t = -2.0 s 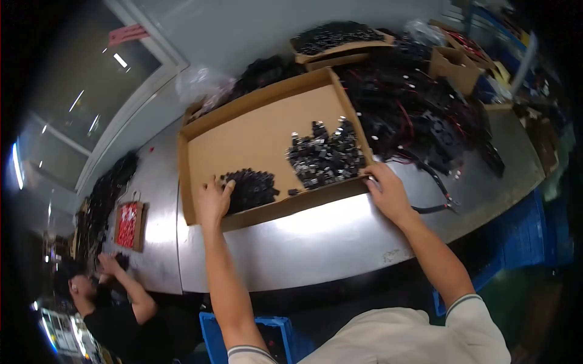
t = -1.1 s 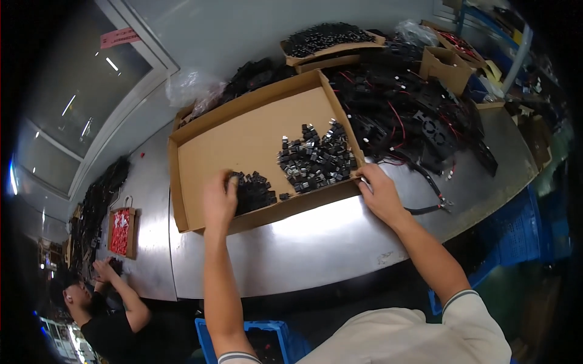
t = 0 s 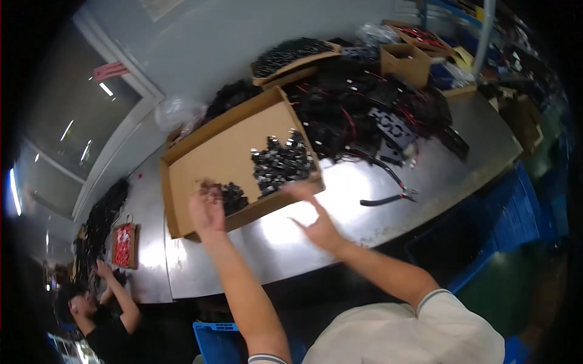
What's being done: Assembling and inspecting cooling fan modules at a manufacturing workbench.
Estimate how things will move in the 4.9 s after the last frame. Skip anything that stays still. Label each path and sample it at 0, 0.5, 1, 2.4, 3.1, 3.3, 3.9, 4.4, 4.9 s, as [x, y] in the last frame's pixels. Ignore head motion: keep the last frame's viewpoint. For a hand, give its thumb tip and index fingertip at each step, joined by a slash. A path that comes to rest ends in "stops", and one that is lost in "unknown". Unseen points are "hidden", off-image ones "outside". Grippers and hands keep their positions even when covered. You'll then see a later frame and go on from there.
black dual-fan module with red wires: [394, 127] [394, 127] [394, 127] [299, 237] [306, 251] [301, 257] [323, 261] [339, 263] [316, 251]
left hand: [196, 185]/[198, 178] [165, 184]/[169, 179] [323, 191]/[317, 165] [289, 258]/[276, 241] [286, 263]/[280, 248] [275, 263]/[276, 252] [304, 284]/[294, 267] [326, 291]/[312, 268] [301, 274]/[282, 253]
right hand: [286, 216]/[286, 188] [265, 308]/[255, 313] [353, 233]/[349, 216] [319, 269]/[312, 259] [331, 252]/[325, 232] [335, 259]/[329, 244] [339, 274]/[332, 233] [358, 275]/[353, 230] [334, 262]/[326, 217]

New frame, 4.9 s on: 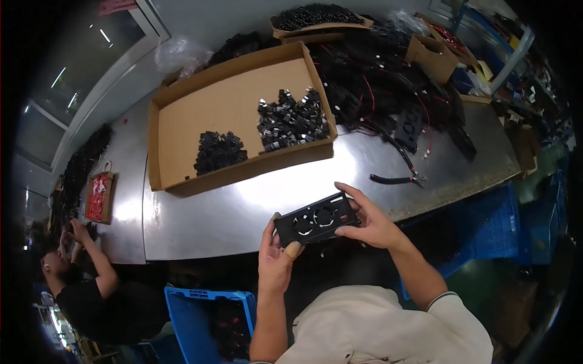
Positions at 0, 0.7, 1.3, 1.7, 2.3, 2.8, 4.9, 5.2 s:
black dual-fan module with red wires: [316, 220] [313, 207] [314, 208] [312, 209] [312, 209] [285, 215] [290, 219] [277, 221]
left hand: [299, 243]/[277, 217] [295, 232]/[271, 203] [297, 233]/[271, 203] [296, 235]/[271, 204] [298, 237]/[270, 203] [304, 233]/[260, 188] [289, 222]/[268, 192] [294, 242]/[273, 201]
right hand: [338, 235]/[335, 184] [335, 217]/[332, 179] [335, 216]/[332, 176] [334, 218]/[332, 177] [335, 218]/[333, 178] [311, 258]/[301, 237] [311, 234]/[301, 203] [300, 240]/[283, 214]

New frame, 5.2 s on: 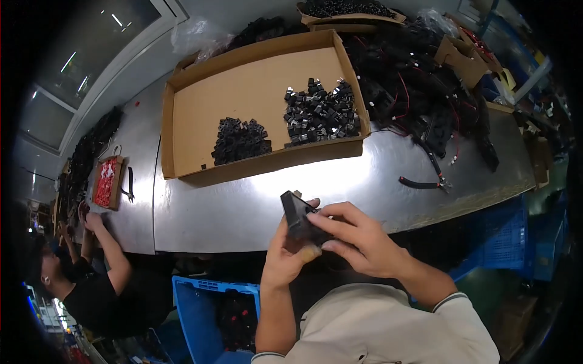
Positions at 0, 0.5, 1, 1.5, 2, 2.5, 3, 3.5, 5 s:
black dual-fan module with red wires: [302, 221] [309, 232] [314, 232] [326, 203] [325, 205] [296, 224] [318, 214] [325, 211] [315, 243]
left hand: [320, 245]/[298, 199] [306, 253]/[288, 208] [331, 255]/[302, 204] [324, 288]/[348, 261] [339, 259]/[333, 226] [320, 252]/[286, 198] [324, 230]/[306, 198] [333, 228]/[314, 197] [275, 252]/[319, 204]
right hand: [328, 244]/[313, 217] [336, 341]/[312, 312] [353, 257]/[338, 209] [361, 203]/[350, 195] [359, 206]/[348, 196] [345, 242]/[335, 202] [350, 231]/[341, 186] [356, 224]/[347, 182] [345, 108]/[337, 97]

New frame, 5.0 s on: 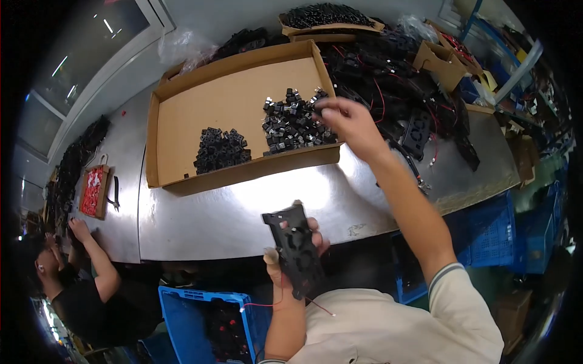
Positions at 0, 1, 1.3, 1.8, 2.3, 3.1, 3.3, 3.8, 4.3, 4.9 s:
black dual-fan module with red wires: [296, 248] [305, 239] [304, 242] [305, 238] [223, 212] [99, 148] [154, 168] [302, 230] [304, 228] [286, 229]
small black connector with metal end: [318, 109] [326, 214] [306, 220] [314, 226] [312, 233] [295, 290] [291, 303] [307, 215] [319, 220] [360, 334]
left hand: [256, 256]/[299, 209] [293, 235]/[295, 213] [292, 240]/[290, 215] [311, 245]/[293, 218] [183, 210]/[210, 162] [67, 156]/[83, 117] [126, 164]/[145, 134] [293, 231]/[294, 201] [317, 241]/[303, 206] [291, 230]/[281, 203]
right hand: [324, 116]/[316, 106] [333, 215]/[328, 202] [315, 227]/[309, 214] [318, 233]/[312, 219] [316, 237]/[306, 222] [262, 330]/[250, 324] [297, 298]/[285, 292] [318, 223]/[310, 209] [326, 225]/[319, 214] [352, 324]/[356, 332]

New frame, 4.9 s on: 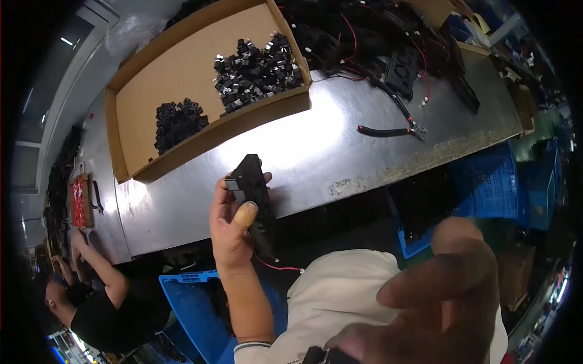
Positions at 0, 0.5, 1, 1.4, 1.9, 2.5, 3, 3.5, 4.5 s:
black dual-fan module with red wires: [253, 200] [266, 170] [254, 176] [254, 176] [271, 171] [277, 174] [257, 180] [265, 180] [279, 181]
small black connector with metal end: [326, 356] [328, 155] [297, 177] [301, 179] [304, 164] [300, 170] hidden hidden hidden
left hand: [256, 202]/[245, 169] [281, 189]/[266, 157] [293, 193]/[287, 170] [297, 195]/[285, 164] [284, 197]/[268, 161] [290, 203]/[278, 167] [293, 186]/[291, 164] [290, 198]/[287, 165] [290, 203]/[278, 157]
right hand: [322, 335]/[315, 361] [334, 173]/[325, 155] [313, 183]/[303, 170] [319, 185]/[308, 170] [315, 173]/[304, 160] [304, 181]/[292, 169] [274, 243]/[245, 226] [309, 177]/[302, 169] [310, 161]/[306, 153]

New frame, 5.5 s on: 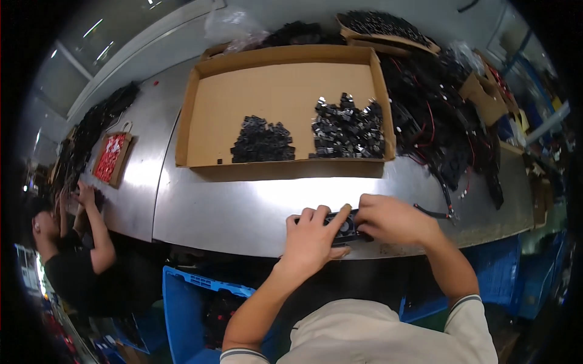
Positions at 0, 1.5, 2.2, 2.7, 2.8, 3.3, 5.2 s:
black dual-fan module with red wires: [335, 227] [336, 228] [341, 227] [338, 227] [338, 227] [338, 227] [323, 199]
handful of small black square clips: hidden hidden hidden [253, 152] [254, 151] [257, 147] [382, 189]
left hand: [343, 249]/[347, 207] [342, 249]/[348, 208] [347, 249]/[351, 210] [347, 248]/[351, 208] [346, 248]/[351, 208] [347, 248]/[350, 208] [325, 225]/[328, 180]
right hand: [363, 227]/[361, 219] [251, 164]/[240, 147] [252, 164]/[243, 154] [252, 163]/[253, 151] [251, 161]/[253, 147] [253, 151]/[255, 144] [284, 271]/[246, 284]

